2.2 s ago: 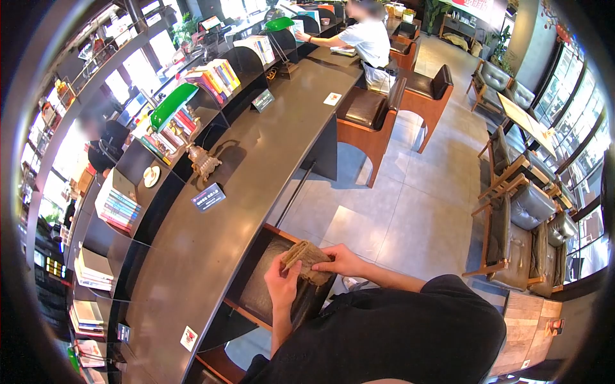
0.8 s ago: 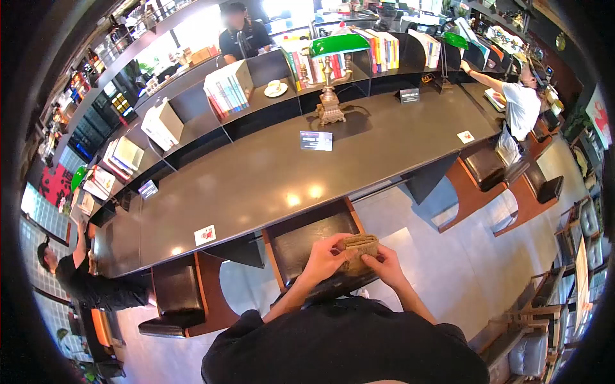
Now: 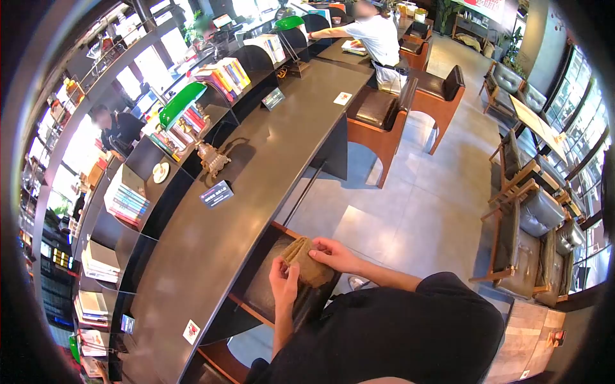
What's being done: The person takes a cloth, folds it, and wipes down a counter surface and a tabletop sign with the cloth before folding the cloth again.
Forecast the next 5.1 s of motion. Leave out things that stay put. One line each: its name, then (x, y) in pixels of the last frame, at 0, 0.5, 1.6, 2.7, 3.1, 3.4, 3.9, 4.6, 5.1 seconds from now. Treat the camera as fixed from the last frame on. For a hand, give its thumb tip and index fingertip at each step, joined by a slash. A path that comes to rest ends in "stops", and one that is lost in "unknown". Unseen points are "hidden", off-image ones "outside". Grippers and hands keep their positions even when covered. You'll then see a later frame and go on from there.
brown cleaning cloth: (307, 262) (299, 250) (324, 237) (353, 145) (343, 134) (336, 128) (324, 116) (317, 117) (325, 124)
left hand: (296, 263)/(290, 256) (297, 255)/(294, 251) (326, 244)/(315, 228) (360, 148)/(346, 137) unknown
right hand: (311, 254)/(305, 248) (314, 268)/(309, 247) (328, 238)/(319, 231) (355, 143)/(343, 147) (319, 131)/(307, 142) (314, 128)/(302, 139) (323, 110)/(308, 123) (320, 117)/(308, 126) (319, 117)/(306, 128)

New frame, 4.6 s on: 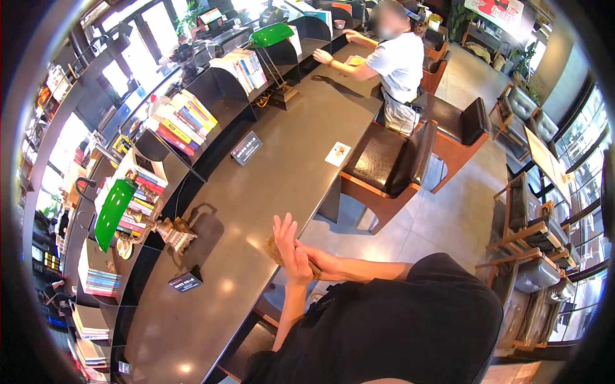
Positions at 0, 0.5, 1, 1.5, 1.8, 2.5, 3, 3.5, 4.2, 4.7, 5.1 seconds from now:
brown cleaning cloth: (290, 258) (302, 273) (306, 273) (313, 268) (317, 252) (339, 262) (391, 274) (420, 320) outside outside hidden
left hand: (301, 247)/(294, 222) (292, 247)/(283, 226) (292, 247)/(285, 229) (294, 242)/(290, 221) (296, 243)/(292, 223) (327, 241)/(329, 234) (384, 250)/(384, 244) (410, 311)/(404, 306) outside unknown

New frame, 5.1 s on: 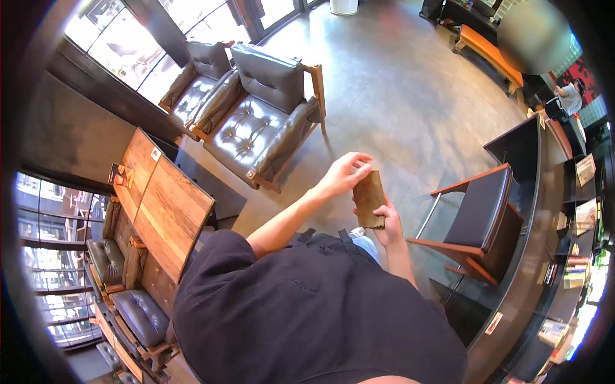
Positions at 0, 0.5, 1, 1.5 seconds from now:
brown cleaning cloth: (369, 199) (370, 114) (399, 44) (370, 16)
left hand: (367, 168)/(367, 161) (325, 139)/(325, 139) (310, 69)/(311, 70) (319, 73)/(322, 78)
right hand: (376, 212)/(369, 185) (379, 113)/(368, 107) (404, 41)/(396, 42) (371, 12)/(366, 17)

